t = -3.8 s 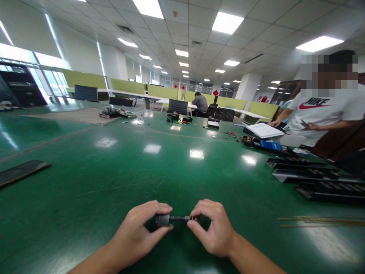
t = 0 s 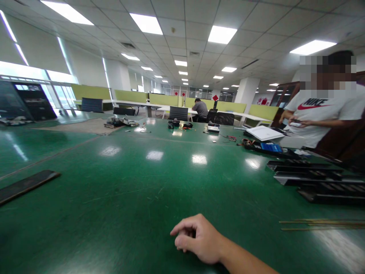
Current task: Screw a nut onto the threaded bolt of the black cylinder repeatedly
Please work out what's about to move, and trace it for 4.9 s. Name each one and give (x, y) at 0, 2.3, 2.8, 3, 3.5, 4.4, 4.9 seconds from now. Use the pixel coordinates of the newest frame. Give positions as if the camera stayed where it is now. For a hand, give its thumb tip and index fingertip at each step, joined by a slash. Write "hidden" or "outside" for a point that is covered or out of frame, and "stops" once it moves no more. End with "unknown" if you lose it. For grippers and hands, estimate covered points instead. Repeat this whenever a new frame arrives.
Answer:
black cylinder with threaded bolt: hidden (97, 172) (166, 223) (164, 224) (169, 232) (169, 236) (169, 236)
small dark coiled nut: hidden hidden (172, 220) (174, 222) (178, 232) stops
right hand: (174, 243)/(171, 237) (178, 231)/(175, 226) (187, 223)/(184, 206) (186, 226)/(181, 209) (179, 243)/(176, 232) (177, 241)/(175, 239) (178, 240)/(176, 238)

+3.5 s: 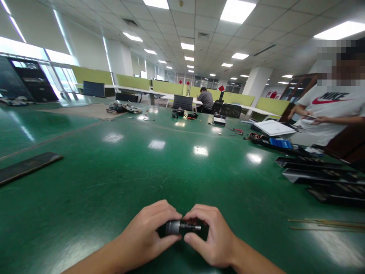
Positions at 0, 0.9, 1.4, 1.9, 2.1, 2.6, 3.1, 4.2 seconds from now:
black cylinder with threaded bolt: (176, 227) (177, 231) (176, 231) (175, 229) (175, 229) (174, 227) (172, 223) (170, 220)
small dark coiled nut: (186, 227) (187, 230) (187, 229) (185, 228) (186, 229) (185, 227) (188, 223) (191, 221)
left hand: (176, 234)/(183, 222) (178, 238)/(182, 228) (176, 238)/(180, 229) (175, 235)/(180, 226) (174, 235)/(180, 226) (174, 233)/(179, 224) (173, 229)/(178, 220) (171, 225)/(176, 215)
right hand: (188, 239)/(184, 227) (186, 237)/(184, 234) (187, 236)/(184, 234) (187, 235)/(185, 232) (187, 236)/(185, 232) (187, 233)/(187, 230) (188, 230)/(187, 229) (190, 226)/(190, 226)

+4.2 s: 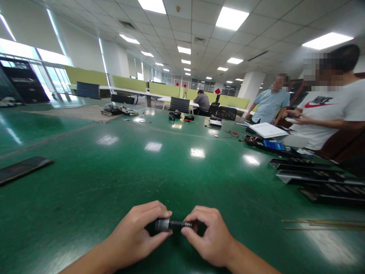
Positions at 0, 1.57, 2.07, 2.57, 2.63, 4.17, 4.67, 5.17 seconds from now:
small dark coiled nut: (187, 225) (196, 230) (190, 234) (180, 227) (181, 227) hidden hidden hidden
right hand: (185, 230)/(185, 230) (195, 236)/(203, 241) (191, 240)/(198, 244) (182, 230)/(178, 233) (185, 230)/(179, 235) (184, 233)/(173, 231) (183, 238)/(172, 232) (187, 226)/(179, 221)

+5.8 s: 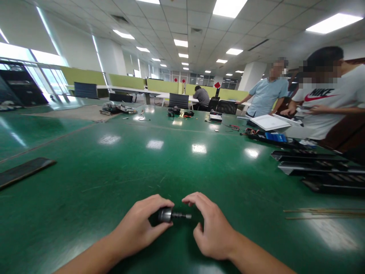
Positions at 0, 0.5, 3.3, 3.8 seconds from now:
black cylinder with threaded bolt: (169, 215) (168, 223) (172, 213) (172, 213)
left hand: (166, 223)/(173, 210) (169, 231)/(174, 216) (48, 158)/outside (47, 161)/(3, 146)
right hand: (202, 228)/(184, 203) (185, 233)/(180, 215) (183, 217)/(179, 213) (182, 217)/(179, 213)

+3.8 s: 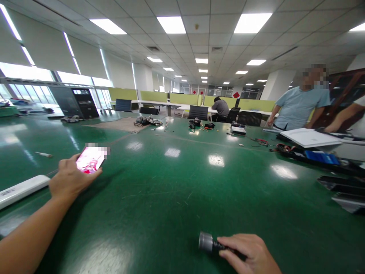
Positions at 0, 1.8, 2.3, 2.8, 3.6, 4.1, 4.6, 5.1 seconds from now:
black cylinder with threaded bolt: (209, 243) hidden (210, 246) (210, 249) (212, 259) (208, 254) (206, 250) (202, 244)
small dark coiled nut: (220, 247) hidden (221, 250) (222, 253) (224, 262) (224, 257) (226, 256) (223, 250)
black smartphone: (91, 160) (89, 160) (82, 168) (68, 185) stops

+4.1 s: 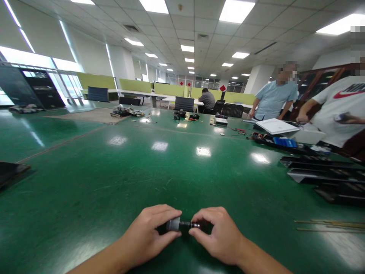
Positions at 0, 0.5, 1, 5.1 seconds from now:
black cylinder with threaded bolt: (177, 225) (174, 222) (171, 217) hidden
left hand: (177, 233)/(184, 216) (175, 230)/(182, 214) (170, 224)/(178, 210) unknown
right hand: (193, 232)/(192, 229) (194, 230)/(194, 227) (191, 227)/(190, 225) (169, 230)/(168, 215)

